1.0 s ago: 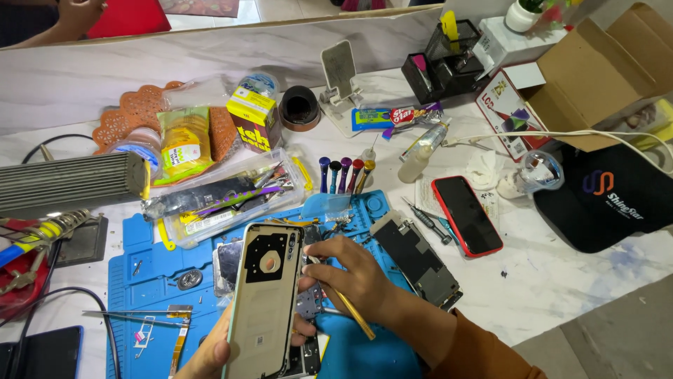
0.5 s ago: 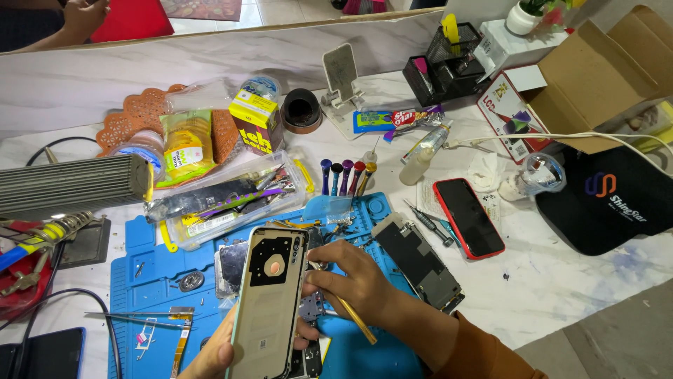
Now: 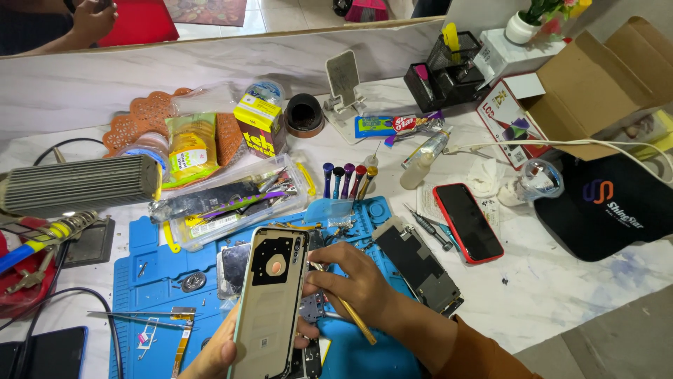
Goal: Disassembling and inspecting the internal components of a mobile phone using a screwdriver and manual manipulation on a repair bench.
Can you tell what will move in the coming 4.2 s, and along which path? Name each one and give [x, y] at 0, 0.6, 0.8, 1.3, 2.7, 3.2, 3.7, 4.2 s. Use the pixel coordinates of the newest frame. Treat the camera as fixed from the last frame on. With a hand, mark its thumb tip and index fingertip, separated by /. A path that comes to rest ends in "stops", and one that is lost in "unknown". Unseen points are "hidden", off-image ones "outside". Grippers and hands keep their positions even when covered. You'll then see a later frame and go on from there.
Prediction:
mint phone back cover: [269, 304] [256, 294] [257, 293] [261, 294] [274, 288] [278, 287] [284, 289] [286, 294]
gold-handled craft knife: [344, 303] [345, 300] [345, 301] [346, 305] [372, 286] [371, 242] [368, 247] [364, 259]
left hand: [231, 342]/[296, 285] [222, 326]/[292, 269] [227, 319]/[289, 270] [230, 321]/[295, 271] [257, 314]/[287, 262] [261, 323]/[289, 259] [272, 332]/[291, 262] [274, 339]/[289, 265]
right hand: [313, 277]/[311, 275] [322, 278]/[311, 276] [323, 279]/[312, 278] [318, 284]/[311, 283] [340, 277]/[340, 270] [335, 248]/[340, 241] [329, 257]/[335, 250] [327, 262]/[334, 258]

